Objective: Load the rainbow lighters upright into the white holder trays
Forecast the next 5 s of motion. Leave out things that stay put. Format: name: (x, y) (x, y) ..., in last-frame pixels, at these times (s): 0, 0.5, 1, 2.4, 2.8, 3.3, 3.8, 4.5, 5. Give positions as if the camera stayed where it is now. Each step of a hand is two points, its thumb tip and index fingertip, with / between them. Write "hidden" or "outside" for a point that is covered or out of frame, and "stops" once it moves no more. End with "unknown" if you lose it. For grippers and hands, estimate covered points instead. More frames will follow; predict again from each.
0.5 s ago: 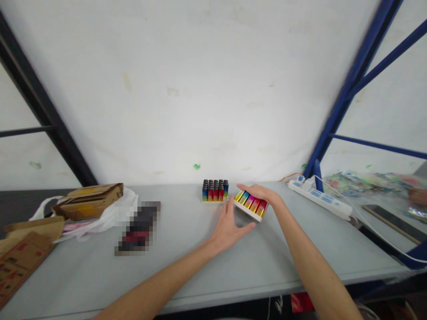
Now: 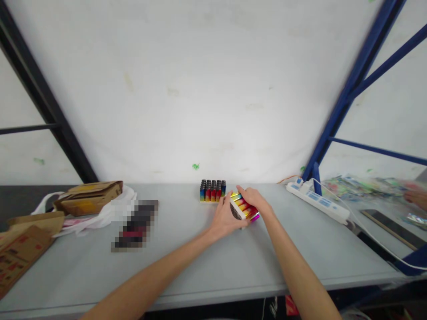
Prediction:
white holder tray: (238, 211) (233, 210) (232, 213) (227, 217) (224, 217) (225, 215) stops
left hand: (249, 223)/(234, 192) (245, 228)/(234, 192) (244, 229)/(235, 196) (235, 228)/(230, 198) (231, 227)/(229, 199) (234, 229)/(227, 194) stops
right hand: (237, 187)/(240, 194) (235, 192)/(231, 199) (235, 198)/(232, 201) (248, 189)/(249, 200) (248, 194)/(248, 200) (242, 191)/(236, 188) (226, 203)/(224, 207) (235, 200)/(232, 204) (234, 204)/(234, 208)

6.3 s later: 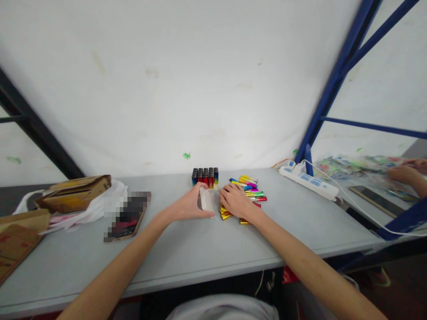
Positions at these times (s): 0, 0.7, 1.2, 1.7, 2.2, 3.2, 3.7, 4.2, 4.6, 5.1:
white holder tray: (207, 200) (180, 198) (178, 182) stops
left hand: (214, 215)/(209, 190) (184, 207)/(179, 195) (203, 193)/(194, 173) (218, 193)/(209, 165) (215, 198)/(211, 168) (216, 199)/(214, 172) (216, 200)/(215, 172) stops
right hand: (220, 196)/(221, 199) (190, 184)/(194, 166) (199, 171)/(211, 167) (212, 165)/(220, 168) (212, 176)/(212, 174) (229, 174)/(230, 181) (214, 180)/(213, 176) (226, 180)/(226, 182) (214, 183)/(214, 182) (219, 182)/(220, 182)

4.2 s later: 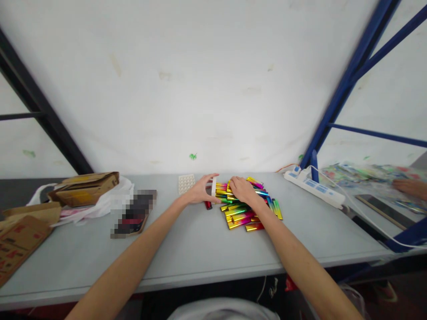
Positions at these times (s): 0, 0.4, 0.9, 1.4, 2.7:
left hand: (220, 202)/(220, 175) (220, 203)/(221, 175) (219, 201)/(219, 177) (217, 202)/(216, 180) (213, 184)/(211, 179)
right hand: (231, 182)/(230, 184) (219, 185)/(219, 184) (224, 184)/(224, 184) (219, 189)/(221, 188) unknown

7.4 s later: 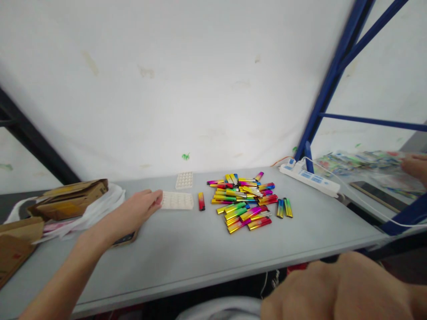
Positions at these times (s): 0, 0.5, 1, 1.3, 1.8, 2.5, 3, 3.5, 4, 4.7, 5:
white holder tray: (177, 201) (194, 201) (203, 192) (205, 192) (210, 192) (214, 196) (215, 196) (214, 197) stops
gold rainbow lighter: hidden hidden hidden hidden (249, 189) (245, 178) (222, 170) (218, 178) (217, 180) (215, 181) (212, 187)
red-gold rainbow lighter: (202, 201) (210, 199) (219, 196) (221, 196) hidden hidden hidden hidden hidden hidden hidden
left hand: (162, 201)/(159, 206) (178, 211)/(177, 214) (197, 201)/(194, 186) (202, 200)/(197, 191) (208, 200)/(202, 193) (211, 204)/(207, 194) (214, 205)/(209, 194) (213, 206)/(208, 196) (212, 207)/(205, 195) (210, 210)/(204, 196) (207, 210)/(202, 199)

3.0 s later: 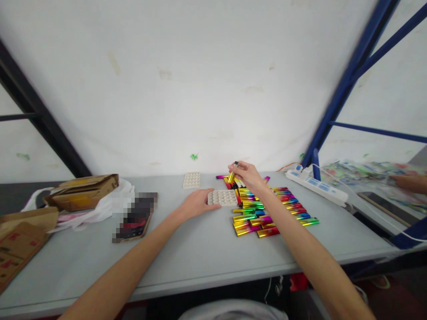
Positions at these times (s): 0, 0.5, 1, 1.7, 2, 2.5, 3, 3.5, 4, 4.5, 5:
gold rainbow lighter: (233, 172) (228, 180) (227, 183) (225, 183) (221, 189) (211, 189) stops
green-gold rainbow lighter: hidden hidden hidden hidden hidden hidden hidden (249, 190) (241, 175) (235, 179) (231, 181)
left hand: (221, 206)/(216, 195) (221, 208)/(215, 197) (219, 208)/(212, 196) (217, 211)/(211, 197) (214, 211)/(209, 200) (215, 212)/(211, 201) (215, 212)/(204, 204) (216, 212)/(204, 203) stops
right hand: (229, 168)/(231, 169) (224, 177)/(224, 186) (221, 179)/(228, 190) (219, 181)/(222, 189) (216, 184)/(223, 191) (209, 191)/(213, 191) (242, 173)/(246, 185) (247, 191)/(246, 191) (237, 176)/(236, 176) (228, 178)/(230, 180) (224, 177)/(227, 186)

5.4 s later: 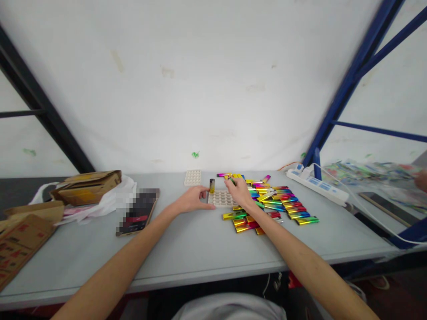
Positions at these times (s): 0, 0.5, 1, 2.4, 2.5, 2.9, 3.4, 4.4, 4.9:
green-gold rainbow lighter: (233, 181) (231, 182) (217, 188) (212, 189) stops
green-gold rainbow lighter: hidden hidden hidden hidden hidden (242, 190) (240, 183) (232, 177) (232, 183)
right hand: (226, 180)/(232, 189) (224, 180)/(231, 189) (214, 185)/(221, 191) (232, 186)/(236, 185) (235, 188)/(237, 187) (243, 192)/(240, 190) (241, 188)/(241, 188) (226, 178)/(225, 175) (222, 181)/(227, 193)

